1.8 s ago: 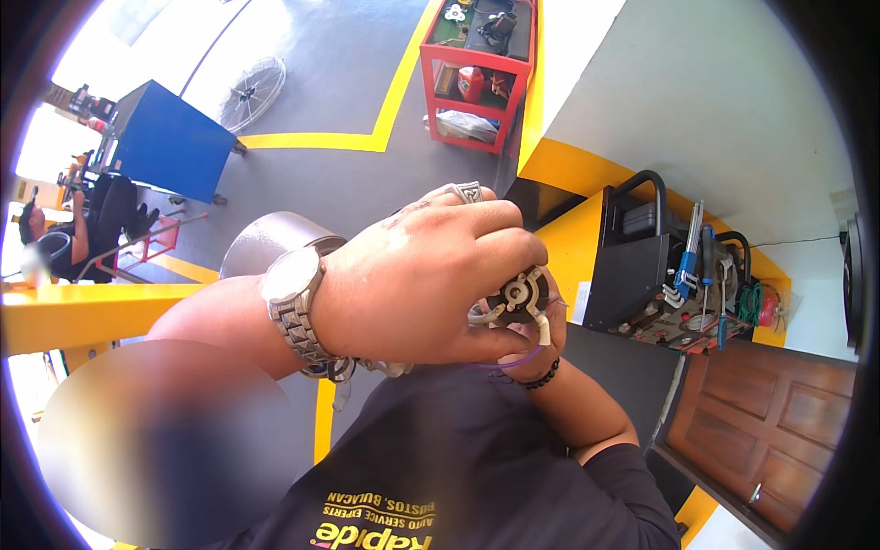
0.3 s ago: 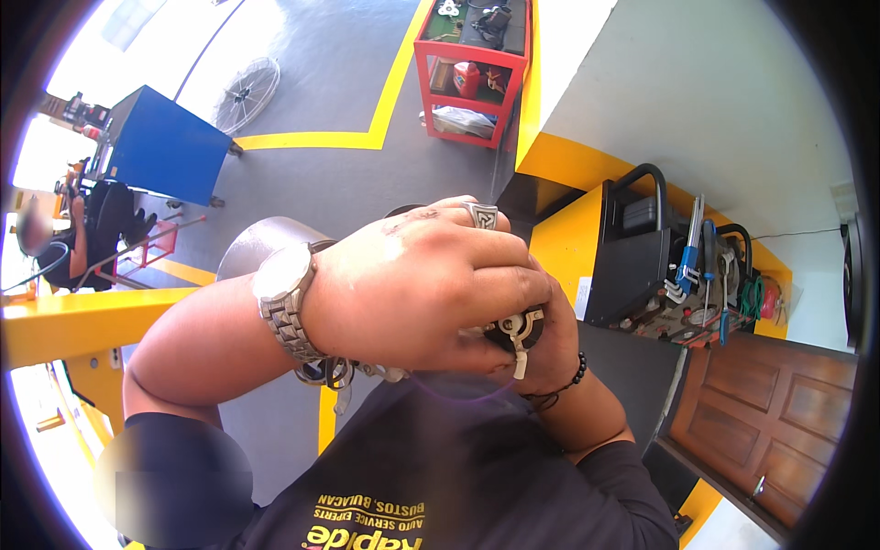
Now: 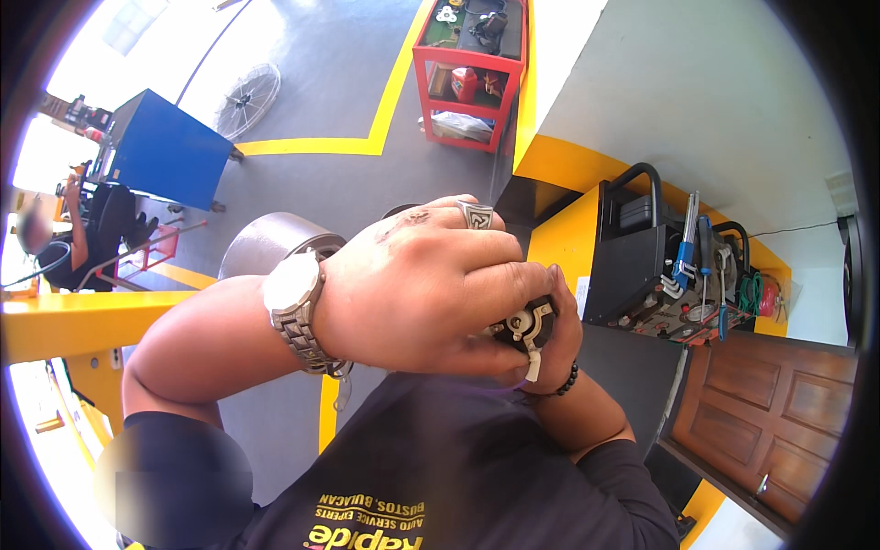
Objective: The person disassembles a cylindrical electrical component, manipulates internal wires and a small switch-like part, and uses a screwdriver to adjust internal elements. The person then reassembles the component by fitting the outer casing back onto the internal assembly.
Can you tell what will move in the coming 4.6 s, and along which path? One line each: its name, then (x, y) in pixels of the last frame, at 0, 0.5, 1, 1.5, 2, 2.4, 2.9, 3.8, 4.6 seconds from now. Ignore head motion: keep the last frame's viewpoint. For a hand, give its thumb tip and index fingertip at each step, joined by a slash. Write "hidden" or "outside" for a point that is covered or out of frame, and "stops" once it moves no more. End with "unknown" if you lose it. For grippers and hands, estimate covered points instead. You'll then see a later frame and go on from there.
black rotary switch with wires: (523, 323) (520, 333) (503, 366) (507, 314) (517, 311) (504, 308) (507, 326) (503, 312) (503, 338)
left hand: (500, 345)/(548, 282) (496, 351)/(557, 300) (475, 377)/(532, 339) (490, 347)/(530, 285) (507, 351)/(517, 274) (483, 341)/(510, 270) (476, 358)/(518, 293) (473, 338)/(500, 282) (476, 350)/(504, 307)
right hand: (562, 269)/(490, 265) (530, 290)/(486, 282) (484, 300)/(452, 306) (552, 299)/(482, 275) (540, 305)/(471, 264) (547, 301)/(463, 264) (562, 330)/(484, 295) (564, 291)/(466, 271) (538, 277)/(465, 288)

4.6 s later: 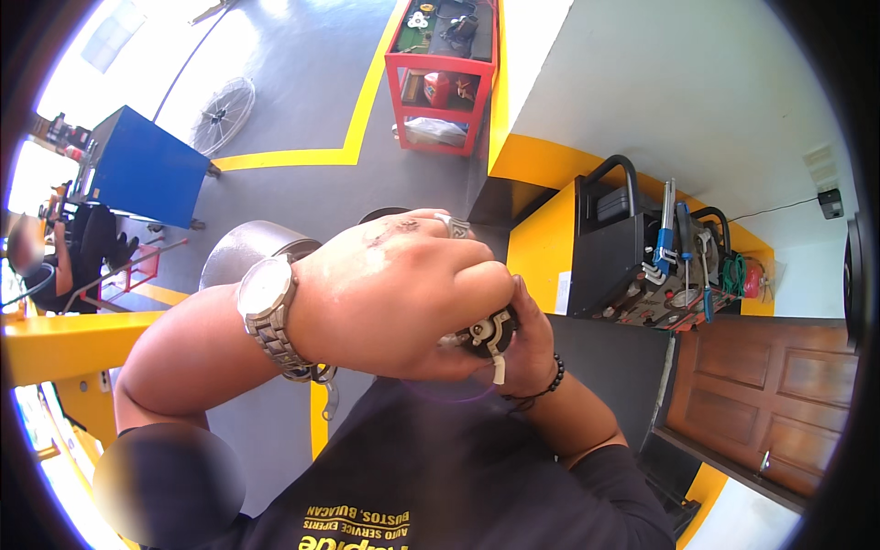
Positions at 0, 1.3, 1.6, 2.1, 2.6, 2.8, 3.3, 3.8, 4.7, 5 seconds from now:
black rotary switch with wires: (487, 331) (489, 350) (497, 353) (508, 346) (500, 334) (490, 344) (495, 319) (499, 312) (497, 338) (497, 343)
left hand: (460, 345)/(485, 298) (472, 373)/(465, 331) (477, 375)/(456, 334) (484, 374)/(468, 324) (475, 343)/(514, 305) (468, 352)/(505, 316) (465, 349)/(485, 290) (472, 354)/(507, 287) (473, 353)/(499, 295) (469, 356)/(498, 302)
right hand: (518, 269)/(445, 285) (551, 304)/(474, 333) (555, 347)/(492, 319) (552, 361)/(513, 305) (538, 276)/(467, 279) (511, 271)/(447, 285) (503, 320)/(492, 273) (509, 325)/(474, 295) (528, 283)/(429, 289) (549, 304)/(431, 284)

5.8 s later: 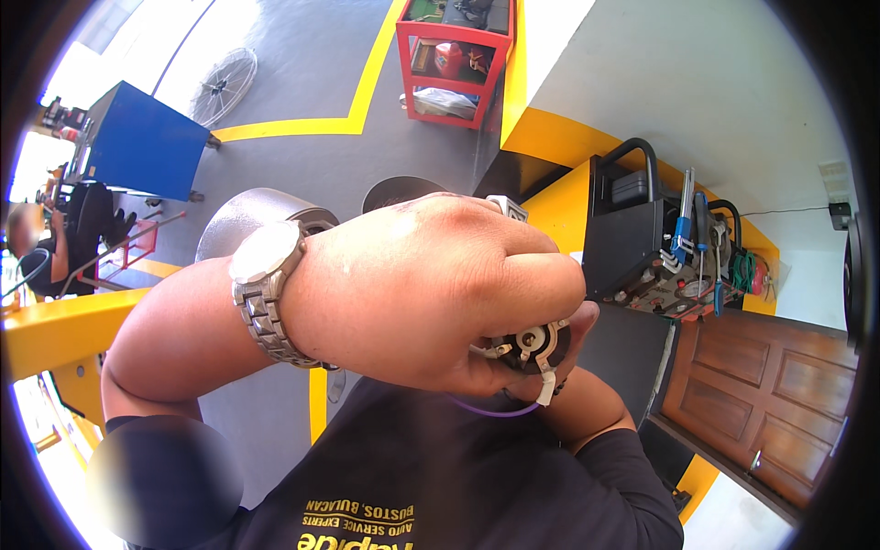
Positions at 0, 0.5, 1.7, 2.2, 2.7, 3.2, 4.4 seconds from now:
black rotary switch with wires: (533, 344) (524, 346) (540, 306) (537, 297) (528, 289) (538, 315) (491, 277)
left hand: (497, 357)/(554, 307) (489, 345)/(517, 312) (505, 327)/(531, 271) (493, 326)/(536, 253) (491, 320)/(541, 248) (478, 337)/(514, 286) (453, 313)/(512, 228)
right hand: (578, 299)/(438, 301) (537, 247)/(448, 268) (584, 276)/(471, 254) (565, 269)/(444, 276) (571, 278)/(459, 257) (562, 341)/(502, 292) (572, 245)/(573, 221)

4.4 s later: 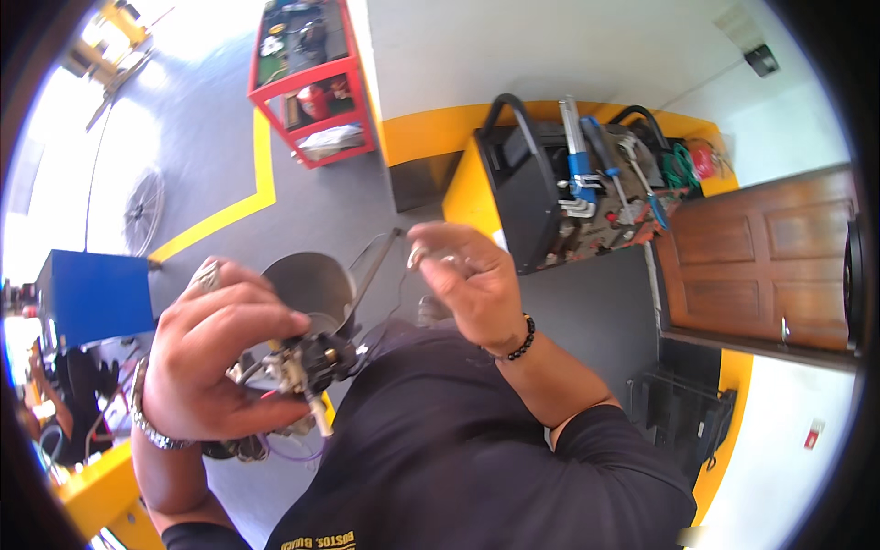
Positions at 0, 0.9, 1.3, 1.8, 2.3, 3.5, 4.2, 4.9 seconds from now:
black rotary switch with wires: (314, 362) (297, 333) (294, 325) (323, 357) (380, 371) (372, 376) (378, 392) (367, 375)
left hand: (307, 397)/(299, 321) (279, 375)/(274, 304) (275, 365)/(272, 299) (311, 388)/(308, 323) (352, 395)/(355, 344) (354, 398)/(320, 362) (356, 398)/(330, 372) (352, 395)/(320, 365)
right hand: (433, 262)/(421, 240) (639, 183)/(639, 173) (638, 147)/(638, 134) (645, 169)/(640, 155) (396, 288)/(349, 332) (398, 295)/(350, 327) (396, 304)/(333, 339) (408, 308)/(354, 334)

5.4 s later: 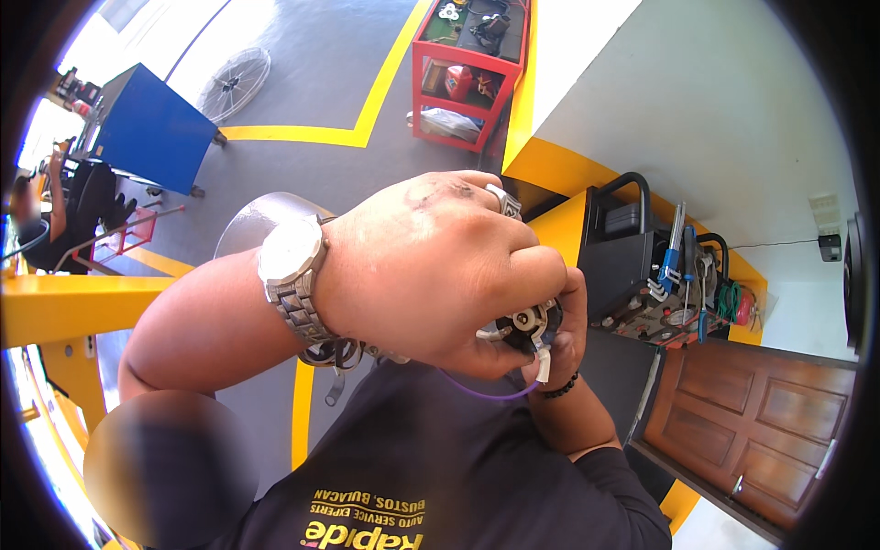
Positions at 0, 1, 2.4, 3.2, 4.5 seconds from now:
black rotary switch with wires: (531, 322) (513, 327) (516, 334) (535, 326) (521, 335)
left hand: (503, 343)/(503, 291) (484, 342)/(501, 291) (478, 336)/(522, 304) (514, 339)/(513, 295) (412, 282)/(468, 171)
right hand: (564, 331)/(524, 282) (496, 349)/(532, 284) (521, 349)/(510, 297) (491, 307)/(528, 261) (479, 348)/(530, 301)

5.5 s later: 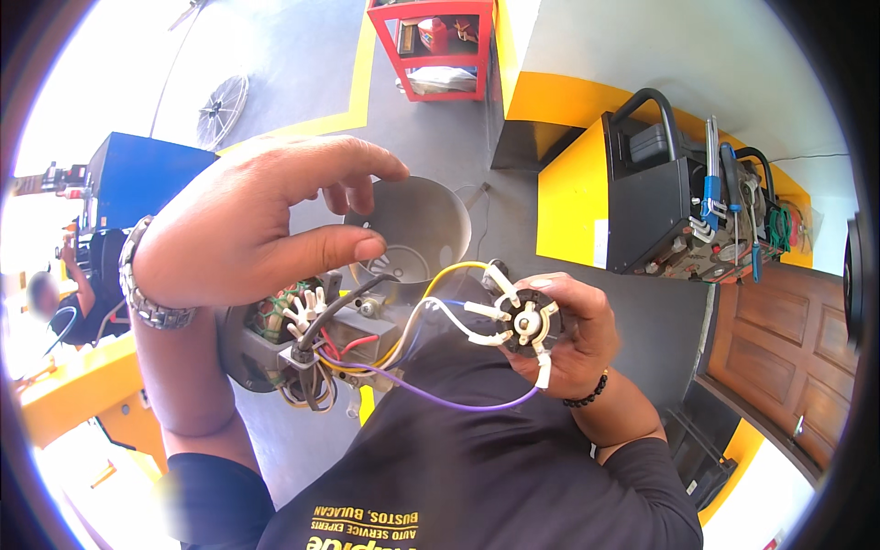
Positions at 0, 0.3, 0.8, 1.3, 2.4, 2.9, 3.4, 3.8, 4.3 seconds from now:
black rotary switch with wires: (528, 322) (525, 323) (514, 326) (402, 290) (394, 227) (424, 279) (417, 298) (362, 290) (359, 234)
blue and black screwdriver: (734, 205) (734, 205) (734, 205) (734, 205) (794, 229) (620, 354) (561, 322) (559, 322) (506, 354)
left hand: (365, 262)/(392, 171) (368, 246)/(390, 168) (426, 357)/(519, 275) (396, 312)/(462, 249) (408, 308)/(470, 184) (432, 338)/(483, 237) (407, 362)/(480, 277) (383, 384)/(427, 289) (346, 189)/(402, 202)
right hand: (493, 343)/(535, 285) (505, 344)/(527, 284) (483, 366)/(542, 285) (540, 318)/(575, 274) (797, 310)/(790, 292) (696, 278)/(667, 301) (544, 346)/(545, 281) (547, 346)/(541, 302) (528, 385)/(502, 338)

